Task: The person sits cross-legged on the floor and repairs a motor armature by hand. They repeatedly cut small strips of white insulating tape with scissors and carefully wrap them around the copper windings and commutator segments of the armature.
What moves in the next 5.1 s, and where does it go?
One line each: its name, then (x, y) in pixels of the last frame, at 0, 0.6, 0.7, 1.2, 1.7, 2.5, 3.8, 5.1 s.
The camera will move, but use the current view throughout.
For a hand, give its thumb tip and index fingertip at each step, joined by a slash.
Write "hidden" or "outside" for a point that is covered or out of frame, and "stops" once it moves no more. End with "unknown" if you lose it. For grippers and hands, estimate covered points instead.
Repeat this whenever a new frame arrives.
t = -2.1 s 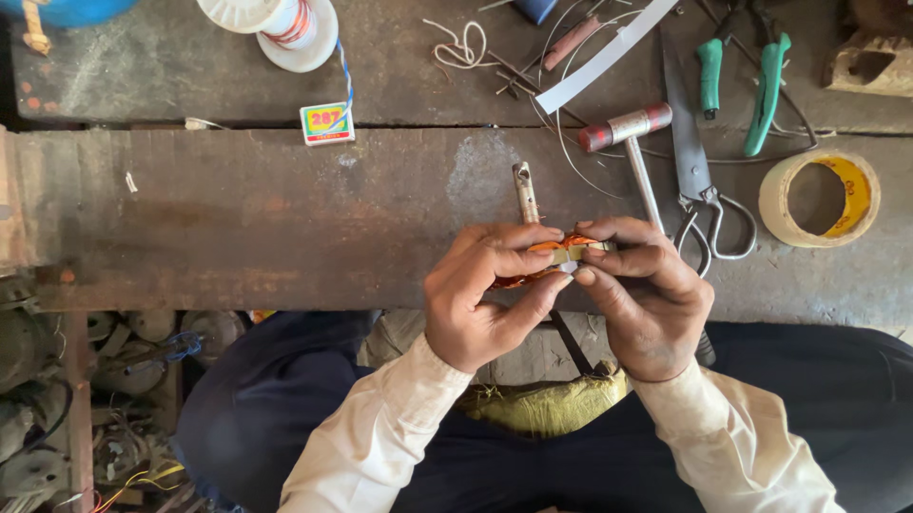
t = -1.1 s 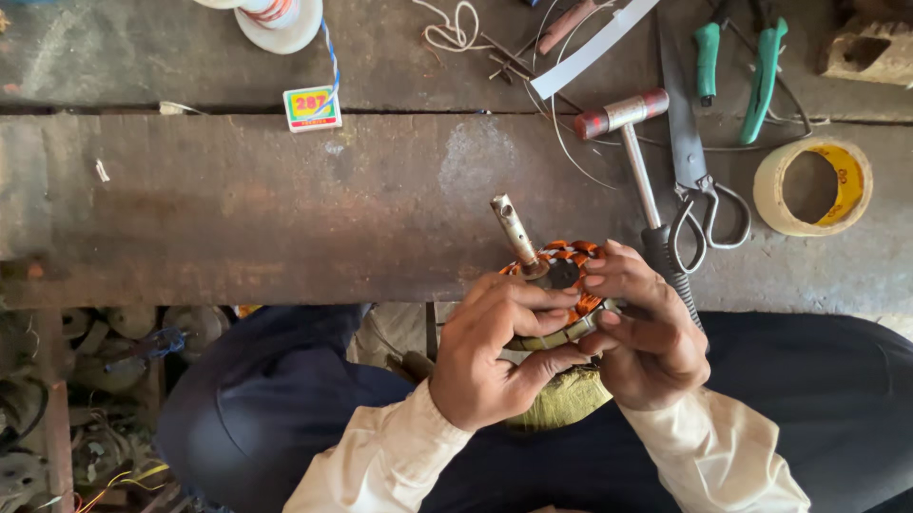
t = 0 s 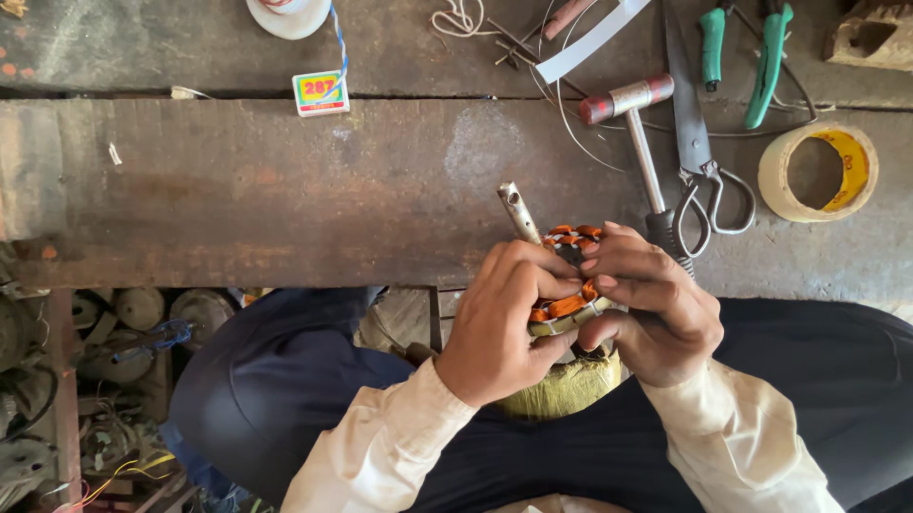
motor armature with copper windings: (565, 281) (569, 270) (570, 278) (574, 289) (571, 274) (570, 285) (556, 270) (551, 269)
left hand: (576, 331)/(563, 290) (573, 319)/(563, 287) (575, 315)/(563, 284) (558, 319)/(575, 300) (564, 316)/(559, 309) (550, 321)/(554, 304) (543, 295)/(537, 289) (596, 339)/(553, 282)
right hand: (581, 347)/(604, 286) (580, 338)/(610, 279) (577, 344)/(607, 286) (571, 353)/(606, 290) (559, 351)/(592, 289) (549, 349)/(585, 289) (530, 342)/(576, 279) (561, 338)/(584, 272)

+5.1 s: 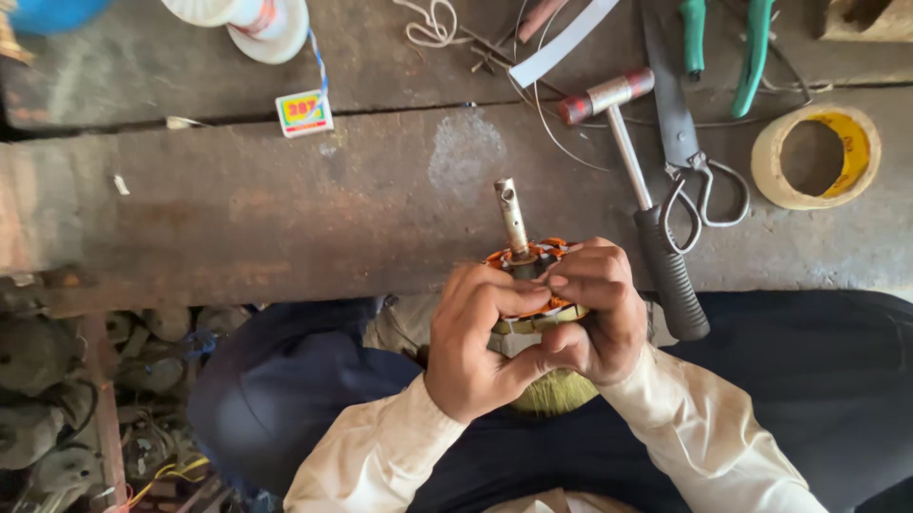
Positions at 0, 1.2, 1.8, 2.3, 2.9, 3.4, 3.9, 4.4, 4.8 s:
motor armature with copper windings: (531, 285) (515, 272) (512, 272) (522, 265) (526, 263) (525, 257) (498, 246) (475, 272) (498, 280)
left hand: (578, 353)/(532, 299) (540, 297)/(512, 237) (534, 289)/(492, 223) (530, 283)/(505, 282) (506, 275)/(510, 273) (496, 265)/(509, 257) (487, 240)/(473, 232) (467, 259)/(424, 239) (475, 90)/(452, 34)
right hand: (543, 352)/(564, 286) (560, 272)/(564, 282) (555, 276)/(554, 274) (554, 274)/(555, 272) (548, 273)/(552, 274) (549, 266)/(549, 263) (526, 232)/(515, 220) (603, 240)/(606, 202) (696, 201)/(721, 164)

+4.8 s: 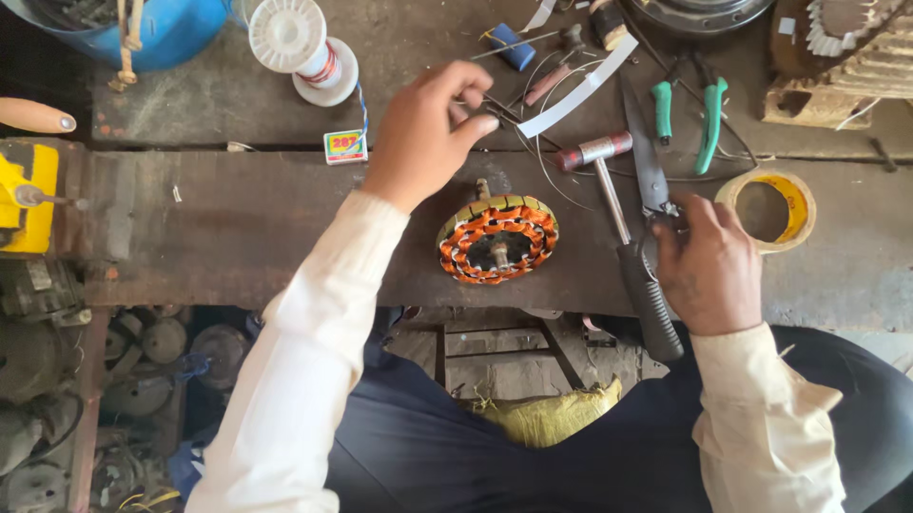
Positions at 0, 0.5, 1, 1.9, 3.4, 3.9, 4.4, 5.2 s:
large metal scissors: (656, 204) (672, 205) (643, 249) (589, 276) (592, 279) (589, 292) (590, 291) (624, 267)
long white insulating strip: (585, 88) (603, 80) (579, 32) (592, 87) (621, 123) (622, 123) (623, 124) (635, 131)
left hand: (493, 127)/(481, 86) (530, 159)/(538, 125) (523, 56)/(521, 34) (520, 124)/(526, 96) (533, 123)/(533, 86) (533, 135)/(530, 106) (530, 136)/(530, 110) (510, 140)/(507, 98)
right hand: (660, 228)/(676, 200) (666, 260)/(700, 192) (688, 298)/(607, 236) (571, 336)/(565, 253) (587, 343)/(568, 257) (563, 347)/(564, 260) (564, 342)/(563, 264) (598, 304)/(608, 232)

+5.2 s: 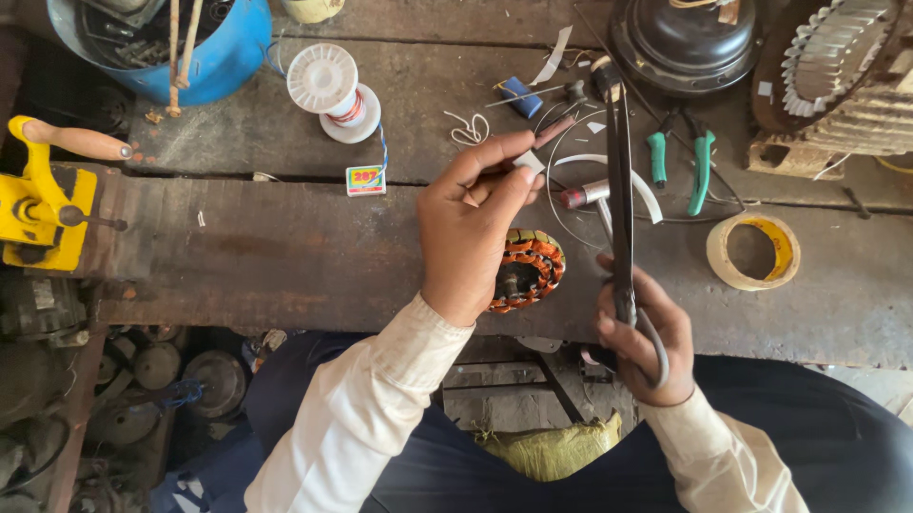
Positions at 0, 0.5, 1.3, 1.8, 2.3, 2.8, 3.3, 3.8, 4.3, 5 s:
large metal scissors: (623, 292) (643, 236) stops
small white insulating piece: (529, 164) (452, 181) (560, 334) (557, 353) (566, 360) (550, 330) (540, 347) (538, 352) (539, 324) (540, 285)
left hand: (526, 172)/(524, 137) (459, 190)/(453, 159) (553, 337)/(553, 324) (547, 354)/(548, 345) (558, 358)/(560, 345) (552, 344)/(549, 318) (533, 345)/(536, 337) (531, 348)/(529, 343) (503, 291)/(482, 271) (520, 296)/(519, 284)
right hand: (600, 326)/(607, 261) (650, 270)/(660, 227) (571, 342)/(576, 328) (566, 365)/(571, 347) (570, 386)/(579, 362) (574, 349)/(565, 326) (549, 364)/(550, 346) (540, 362)/(553, 344) (561, 272)/(558, 256) (560, 301)/(546, 284)

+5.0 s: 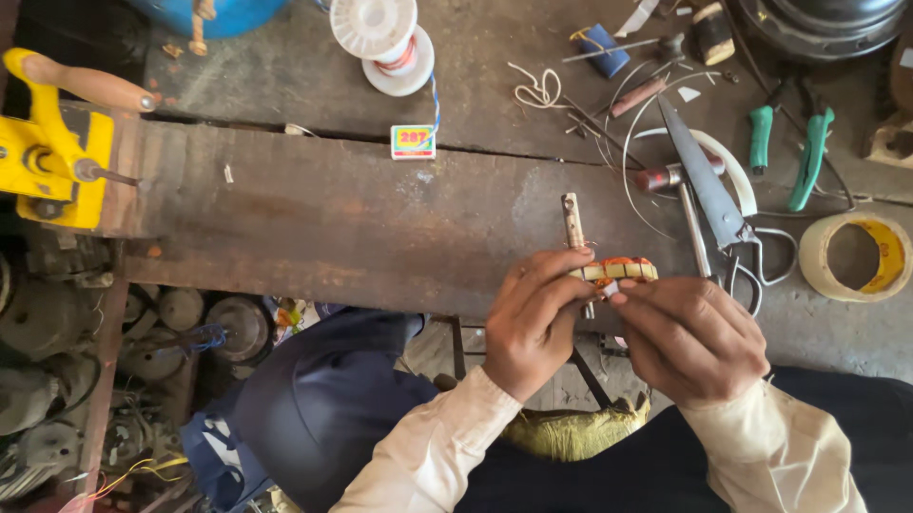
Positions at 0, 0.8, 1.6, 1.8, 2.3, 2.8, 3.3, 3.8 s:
motor armature with copper windings: (602, 274) (615, 287) (616, 287) (618, 287) (597, 282) (590, 285) (585, 304) (589, 327)
small white insulating piece: (611, 288) (628, 301) (628, 296) (630, 295) (615, 286) (611, 291) hidden hidden
left hand: (580, 293)/(585, 284) (598, 304)/(604, 298) (599, 304)/(609, 297) (594, 302)/(609, 297) (609, 297)/(573, 260) (609, 298)/(564, 276) (608, 317)/(567, 285) (607, 384)/(603, 332)
right hand: (630, 308)/(622, 292) (643, 313)/(647, 300) (640, 312)/(636, 298) (650, 315)/(638, 295) (624, 300)/(636, 258) (623, 299)/(631, 274) (620, 317)/(630, 295) (603, 376)/(634, 336)

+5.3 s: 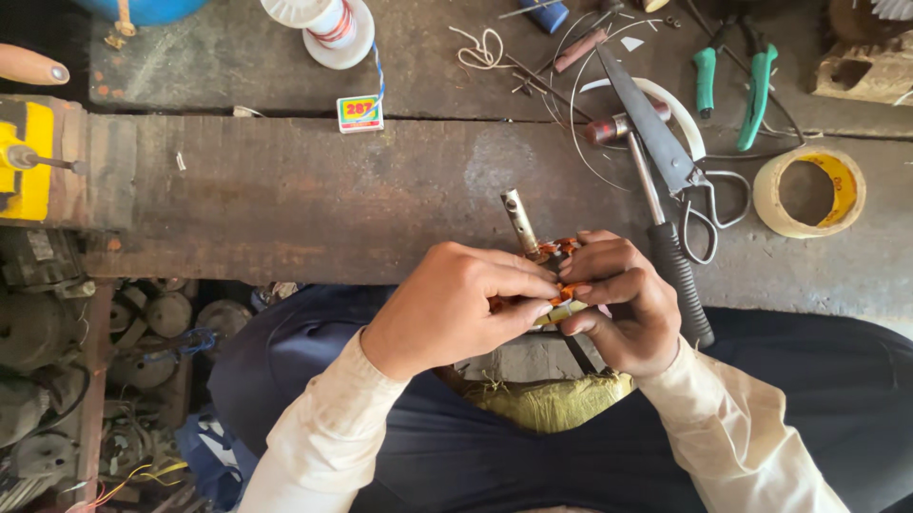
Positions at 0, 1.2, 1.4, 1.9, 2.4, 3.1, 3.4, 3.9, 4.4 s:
motor armature with copper windings: (553, 285) (553, 283) (547, 281) (523, 246) (530, 242) (553, 244) stops
left hand: (539, 306)/(553, 292) (544, 321)/(550, 297) (538, 311)/(545, 291) (530, 280)/(526, 218) (536, 265)/(536, 216) (552, 269)/(577, 213) (556, 268)/(580, 216) stops
right hand: (557, 329)/(588, 294) (547, 333)/(578, 303) (544, 326)/(574, 293) (539, 265)/(556, 223) (553, 260)/(580, 233) (565, 264)/(576, 246) stops

